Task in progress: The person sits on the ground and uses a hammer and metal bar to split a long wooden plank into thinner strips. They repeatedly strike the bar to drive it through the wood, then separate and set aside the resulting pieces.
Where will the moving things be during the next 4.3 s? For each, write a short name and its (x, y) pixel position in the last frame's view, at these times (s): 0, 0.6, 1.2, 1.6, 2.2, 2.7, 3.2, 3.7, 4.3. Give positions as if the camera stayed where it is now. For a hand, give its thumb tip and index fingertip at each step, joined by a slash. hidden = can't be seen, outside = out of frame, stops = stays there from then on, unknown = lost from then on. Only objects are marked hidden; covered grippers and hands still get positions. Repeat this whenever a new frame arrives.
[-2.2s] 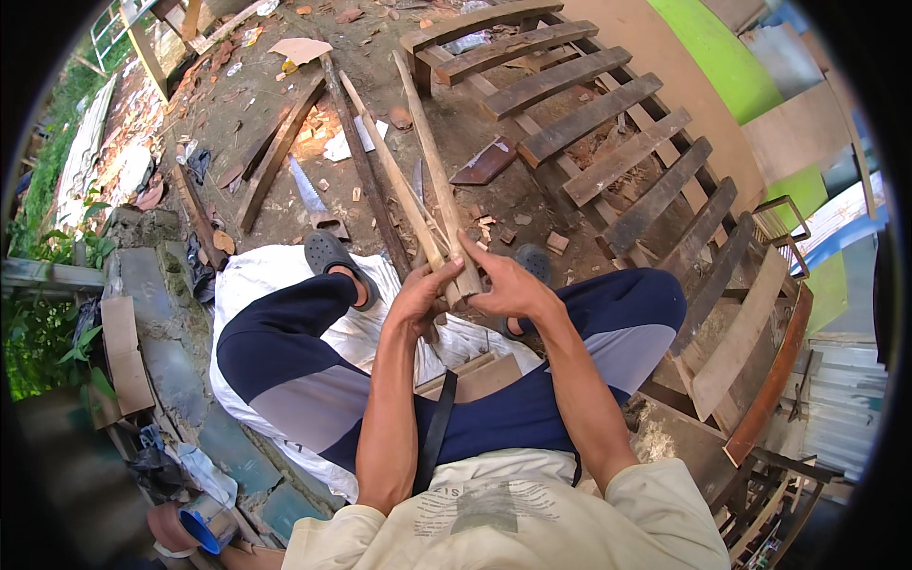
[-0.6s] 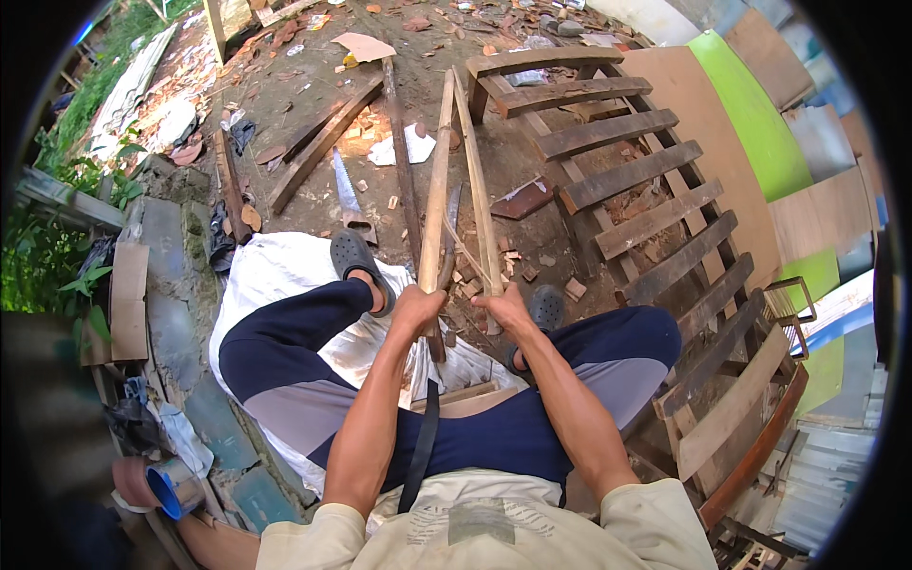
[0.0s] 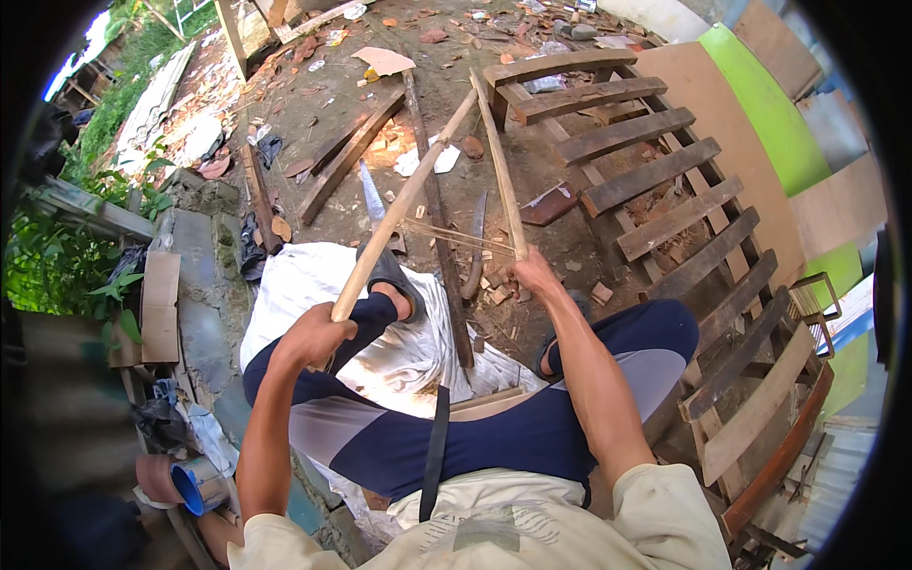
bamboo half with split end: (402, 202) (386, 195) (426, 195) (423, 196) (417, 185) (421, 189) stops
long bamboo half: (503, 171) (471, 132) (462, 165) stops
machete with wooden handle: (477, 242) (477, 242) (477, 242) (477, 242) (479, 249) (501, 239) (478, 258) (470, 298) (464, 211)
left hand: (353, 330)/(343, 331) (372, 336)/(372, 337) (435, 315)/(428, 315) (437, 303)/(431, 303) (425, 294)/(422, 297) (432, 291)/(419, 300) (436, 300)/(414, 304) (438, 315)/(417, 324) (430, 315)/(418, 325)
right hand: (509, 270)/(514, 252) (491, 225)/(495, 214) (464, 302)/(468, 301) (470, 317)/(472, 313) (485, 291)/(491, 283) (541, 247)/(547, 243) (537, 247)/(535, 242) (501, 260)/(507, 256) (505, 213)/(509, 215)

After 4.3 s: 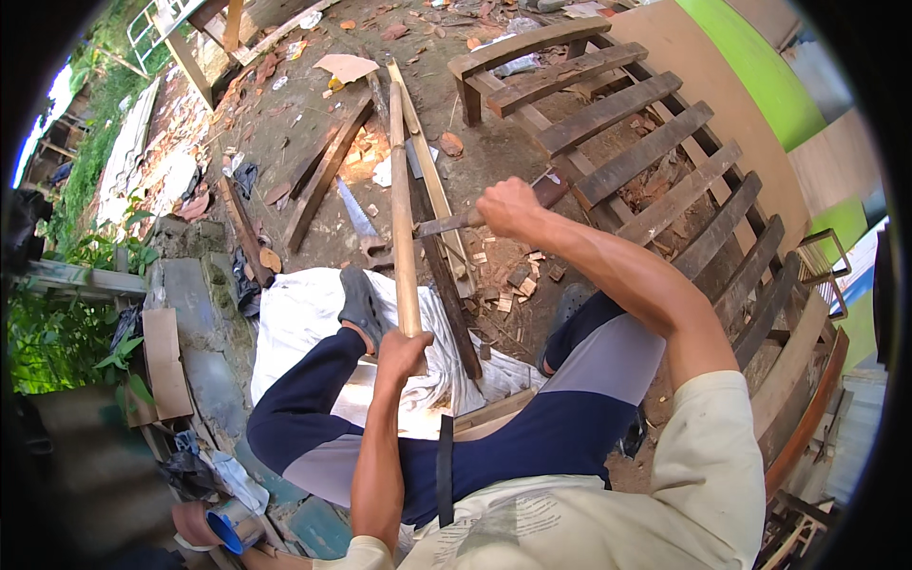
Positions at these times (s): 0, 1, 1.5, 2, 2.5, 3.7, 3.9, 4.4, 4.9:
bamboo half with split end: (400, 211) (392, 227) (394, 241) (412, 230) (430, 201) (437, 207) (440, 208) stops
machete with wooden handle: (449, 224) (509, 140) (485, 194) (515, 169) (456, 161) (449, 184) (455, 180) (471, 185) (472, 182)
left hand: (427, 342)/(417, 351) (394, 363)/(391, 367) (391, 337)/(412, 338) (432, 322)/(435, 337) (452, 248)/(465, 253) (465, 305)/(466, 284) (471, 306)/(470, 281) (482, 307)/(479, 283) (478, 301)/(477, 277)
right hand: (491, 223)/(495, 224) (540, 162)/(540, 160) (527, 201)/(529, 192) (521, 198)/(544, 202) (483, 234)/(497, 244) (474, 286)/(477, 258) (484, 284)/(485, 255) (497, 283)/(493, 254) (491, 279)/(497, 261)

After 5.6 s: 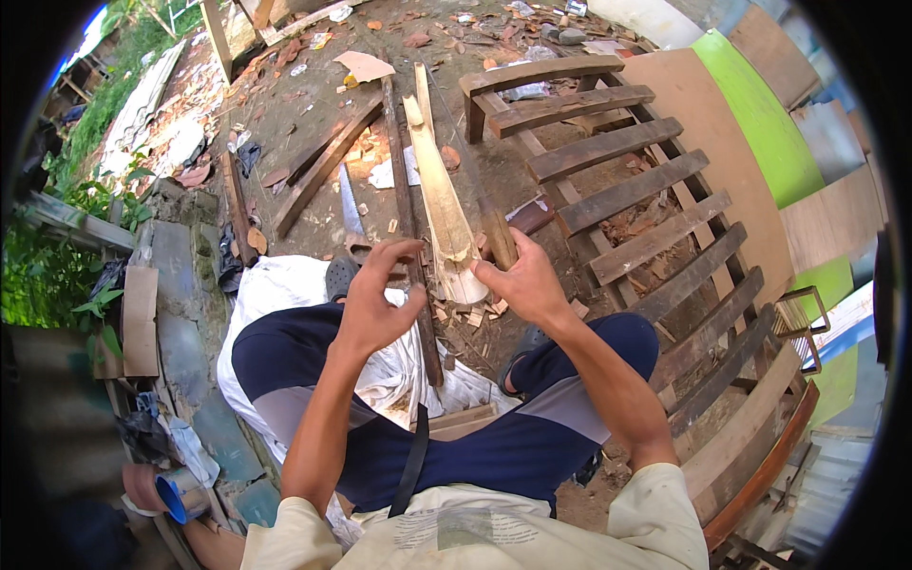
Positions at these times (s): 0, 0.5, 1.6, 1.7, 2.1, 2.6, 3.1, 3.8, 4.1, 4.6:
bamboo half with split end: (442, 202) (423, 133) (398, 107) (398, 108) (410, 112) (411, 153) (394, 166) (391, 164) (387, 174) (395, 161)
machete with wooden handle: (480, 192) (518, 101) (445, 140) (445, 141) (450, 151) (459, 185) (450, 196) (448, 162) (438, 156) hidden
left hand: (428, 283)/(424, 250) (419, 193)/(423, 166) (397, 158)/(391, 123) (399, 158)/(391, 124) (419, 161)/(400, 129) (450, 235)/(462, 212) (433, 255)/(449, 226) (446, 255)/(462, 226) (442, 253)/(455, 227) (459, 240)/(468, 220)
right hand: (473, 265)/(484, 253) (511, 234)/(512, 236) (492, 281)/(508, 285) (491, 281)/(506, 283) (486, 263)/(499, 270) (480, 280)/(501, 293) (470, 300)/(487, 318) (462, 239)/(471, 238) (463, 237)/(473, 237) (476, 222)/(480, 218)

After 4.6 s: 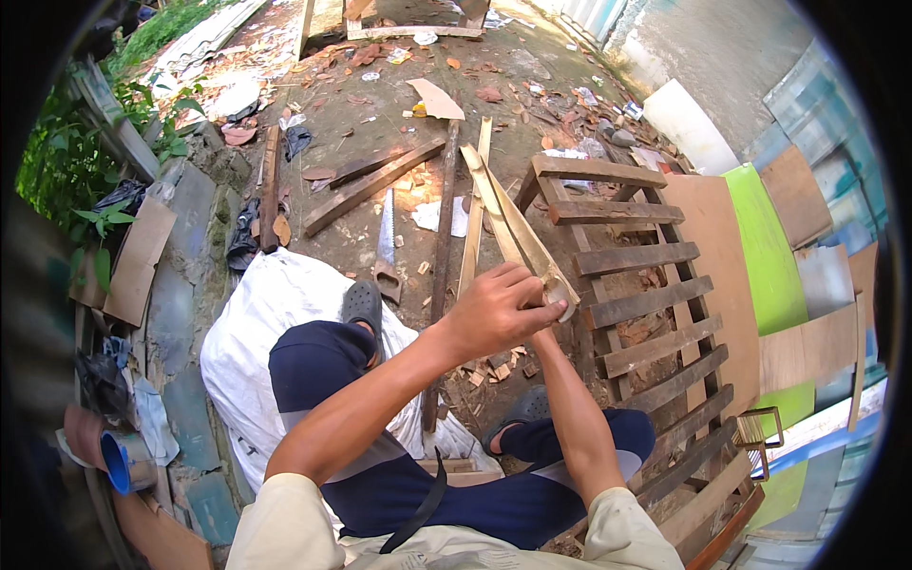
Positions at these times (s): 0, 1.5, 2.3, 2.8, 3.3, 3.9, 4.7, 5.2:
bamboo half with split end: (513, 232) (497, 253) (494, 280) (488, 292) (482, 164) (515, 124) (477, 130) (508, 122)
machete with wooden handle: hidden (488, 228) hidden hidden (489, 200) (555, 111) (501, 144) (540, 115)
left hand: (542, 319)/(565, 308) (498, 354)/(533, 340) (510, 304)/(515, 321) (495, 318)/(500, 333) (456, 146)/(483, 182) (480, 45)/(459, 53) (433, 162)/(427, 160) (423, 152)/(417, 153)
right hand: (509, 293)/(511, 290) (484, 273)/(487, 288) (485, 339)/(493, 344) (482, 318)/(490, 322) (495, 234)/(513, 234) (559, 149)/(573, 137) (500, 187)/(515, 149) (531, 163)/(551, 136)

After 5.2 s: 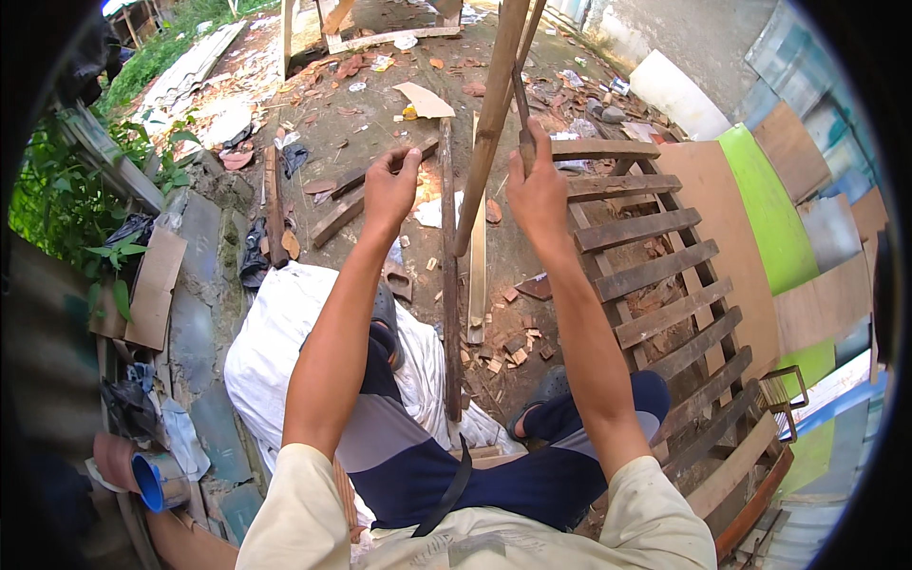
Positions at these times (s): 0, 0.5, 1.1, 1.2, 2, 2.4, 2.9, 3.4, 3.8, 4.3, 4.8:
bamboo half with split end: (492, 114) (517, 102) (511, 99) (510, 100) (556, 132) (559, 135) (563, 112) (563, 128) (549, 124) (557, 110) (558, 127)
machete with wooden handle: (520, 103) (564, 73) (553, 77) (553, 80) (579, 135) (576, 156) (595, 102) (582, 141) (563, 160) (586, 100) (586, 124)
left hand: (417, 151)/(413, 153) (427, 158)/(419, 160) (438, 170)/(432, 171) (438, 170)/(432, 171) (461, 179)/(455, 183) (477, 181)/(474, 190) (473, 178)/(469, 185) (482, 183)/(477, 189) (490, 186)/(484, 193) (469, 174)/(465, 182) (476, 181)/(470, 189)
right hand: (517, 149)/(534, 121) (562, 117)/(577, 87) (567, 110)/(570, 89) (565, 112)/(570, 91) (589, 165)/(591, 151) (583, 188)/(590, 166) (610, 133)/(610, 115) (608, 164)/(606, 151) (571, 186)/(573, 166) (610, 120)/(606, 105) (608, 136)/(605, 125)

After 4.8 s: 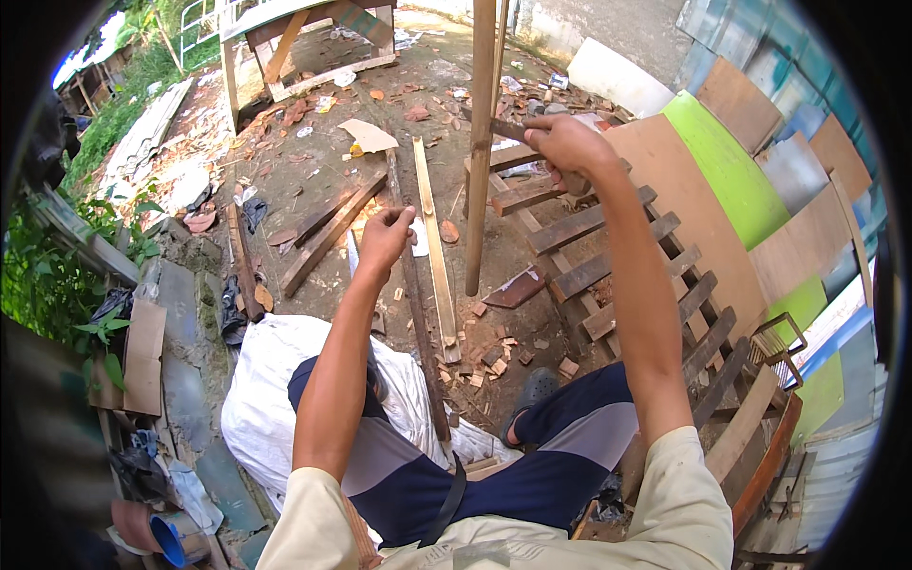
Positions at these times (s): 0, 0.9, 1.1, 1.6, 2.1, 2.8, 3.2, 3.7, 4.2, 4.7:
bamboo half with split end: (480, 140) (456, 143) (452, 129) (478, 131) (477, 96) (487, 136) (471, 120) (467, 150) (441, 185) (463, 191)
machete with wooden handle: (507, 130) (477, 176) (477, 150) (492, 162) (498, 125) (503, 166) (496, 120) (490, 189) (485, 252) (488, 276)
left hand: (413, 208)/(412, 216) (412, 204)/(413, 214) (405, 203)/(406, 211) (411, 201)/(411, 209) (412, 198)/(413, 205) (426, 193)/(426, 200) (410, 193)/(409, 199) (415, 199)/(413, 204) (419, 132)/(408, 137) (453, 92)/(453, 126)
right hand: (530, 137)/(528, 126) (487, 196)/(489, 179) (497, 170)/(496, 159) (499, 187)/(500, 174) (498, 154)/(500, 141) (515, 185)/(517, 167) (514, 137)/(512, 128) (497, 216)/(503, 197) (489, 286)/(511, 283) (482, 333)/(489, 328)

